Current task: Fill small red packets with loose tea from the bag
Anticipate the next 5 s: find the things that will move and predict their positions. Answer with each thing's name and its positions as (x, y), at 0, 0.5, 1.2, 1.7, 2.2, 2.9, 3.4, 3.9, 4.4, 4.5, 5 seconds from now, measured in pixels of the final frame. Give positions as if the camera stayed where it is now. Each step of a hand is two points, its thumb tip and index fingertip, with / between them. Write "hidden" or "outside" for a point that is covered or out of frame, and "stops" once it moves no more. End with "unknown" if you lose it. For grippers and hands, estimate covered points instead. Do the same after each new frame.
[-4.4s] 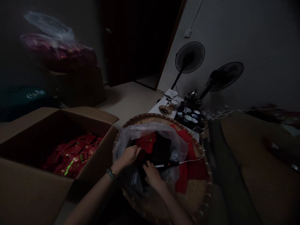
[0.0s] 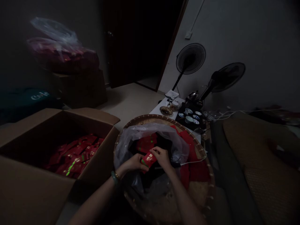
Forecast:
small red tea packet: (149, 160) (149, 161) (148, 161) (148, 160) (146, 162) (153, 162) stops
black corded heat sealer: (173, 165) (173, 165) (173, 165) (173, 165) (167, 166) (170, 155) (170, 152) (168, 152) (166, 151) stops
left hand: (150, 170)/(148, 165) (152, 168)/(150, 165) (154, 165)/(151, 160) (153, 160)/(151, 158) (152, 161)/(151, 158) (159, 164)/(157, 159) (162, 166)/(160, 161) (161, 166)/(158, 164) (161, 167)/(159, 163) (162, 166)/(159, 163) (156, 147)/(157, 148)
right hand: (151, 150)/(150, 152) (153, 147)/(152, 149) (155, 153)/(155, 154) (154, 155)/(154, 153) (165, 169)/(159, 158) (167, 160)/(164, 149) (164, 154)/(162, 150) (163, 154)/(161, 149) (163, 155)/(160, 149) stops

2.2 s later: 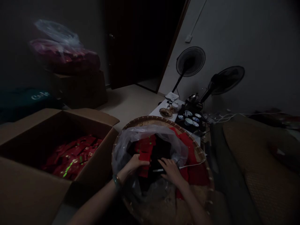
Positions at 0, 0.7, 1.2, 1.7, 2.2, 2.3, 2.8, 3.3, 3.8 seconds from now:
small red tea packet: (144, 164) (151, 164) (155, 164) (153, 165) stops
black corded heat sealer: (165, 169) (166, 157) (165, 154) (164, 154) (163, 154) stops
left hand: (150, 164)/(149, 160) (157, 167)/(155, 161) (160, 168)/(158, 164) (159, 169)/(156, 166) (159, 169)/(157, 166) (160, 169)/(157, 165) (154, 149)/(155, 150) (153, 149)/(155, 151) (156, 159)/(156, 155)
right hand: (163, 172)/(158, 161) (166, 162)/(163, 152) (162, 157)/(160, 152) (162, 157)/(160, 151) (161, 157)/(159, 152) stops

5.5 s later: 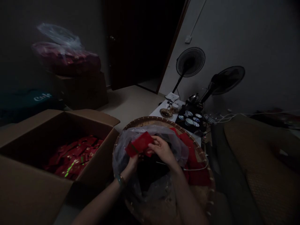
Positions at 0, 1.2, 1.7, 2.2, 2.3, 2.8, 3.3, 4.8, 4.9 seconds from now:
small red tea packet: hidden (149, 149) (149, 159) (149, 160) (149, 160) (151, 153) (151, 154) (147, 161) (146, 161)
left hand: (143, 151)/(144, 149) (145, 152)/(143, 143) (149, 153)/(149, 157) (150, 155)/(150, 158) (150, 154)/(150, 157) (147, 153)/(148, 152) (148, 156)/(149, 152) (145, 157)/(148, 157) (145, 156)/(145, 157)
right hand: (151, 145)/(150, 140) (156, 151)/(153, 148) (155, 152)/(154, 143) (155, 154)/(154, 145) (155, 153)/(154, 148) (155, 152)/(157, 156) (153, 155)/(151, 154) (147, 161)/(147, 163) (146, 162)/(146, 164)

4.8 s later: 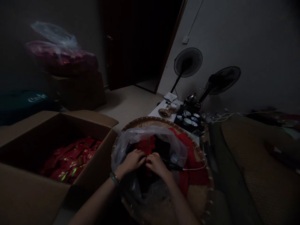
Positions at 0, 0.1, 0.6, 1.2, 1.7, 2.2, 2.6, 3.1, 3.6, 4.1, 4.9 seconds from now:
small red tea packet: (146, 162) (145, 162) (146, 161) (142, 156) (143, 157) (143, 158) (143, 158) (142, 154) stops
left hand: (144, 158)/(147, 158) (144, 157)/(144, 158) (141, 157)/(144, 156) (139, 151)/(141, 151) (141, 154)/(143, 155) (140, 154)/(143, 154) (140, 154)/(143, 154) (139, 152)/(141, 150) (135, 153)/(142, 151) (136, 153)/(141, 151) (138, 155)/(143, 152)
right hand: (146, 162)/(146, 164) (145, 163)/(145, 165) (159, 150)/(157, 141) (157, 148)/(155, 142) (160, 147)/(161, 142) (162, 143)/(160, 143) (160, 145)/(158, 143) (156, 149)/(154, 147) (144, 187)/(142, 168) (147, 180)/(145, 168) (155, 157)/(153, 154)

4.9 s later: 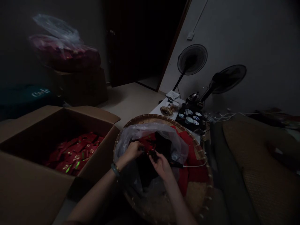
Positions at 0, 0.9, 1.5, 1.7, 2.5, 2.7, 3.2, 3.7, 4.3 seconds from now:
small red tea packet: (144, 151) (146, 151) (145, 152) (145, 152) (146, 151) (146, 152) (146, 153) (145, 161) (148, 154)
left hand: (140, 150)/(145, 149) (142, 154)/(147, 150) (142, 155)/(147, 150) (142, 155)/(147, 149) (142, 153)/(146, 149) (142, 153)/(146, 150) (143, 151)/(146, 148) (147, 162)/(144, 161) (148, 165)/(149, 155)
right hand: (157, 154)/(155, 151) (148, 155)/(147, 146) (148, 154)/(146, 147) (148, 151)/(147, 145) (149, 153)/(148, 144) (148, 150)/(146, 149) (147, 157)/(145, 152) (152, 154)/(152, 154) (153, 148)/(153, 151)

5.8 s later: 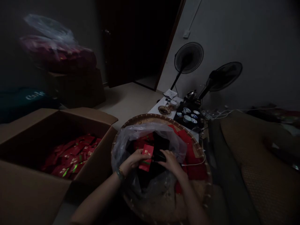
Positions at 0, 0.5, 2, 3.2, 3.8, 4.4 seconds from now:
small red tea packet: (146, 157) (147, 155) (152, 159) (152, 161) (151, 163) (148, 158)
black corded heat sealer: (166, 162) (166, 164) (163, 148) (161, 149) (160, 150) (166, 146)
left hand: (151, 158)/(152, 154) (151, 159)/(151, 154) (152, 152)/(154, 155) (150, 145)/(153, 145) (153, 157)/(151, 157) (150, 151)/(151, 150)
right hand: (158, 160)/(158, 150) (164, 164)/(161, 150) (160, 150)/(157, 146) (157, 150)/(155, 147) (157, 152)/(154, 146) (162, 149)/(161, 142)

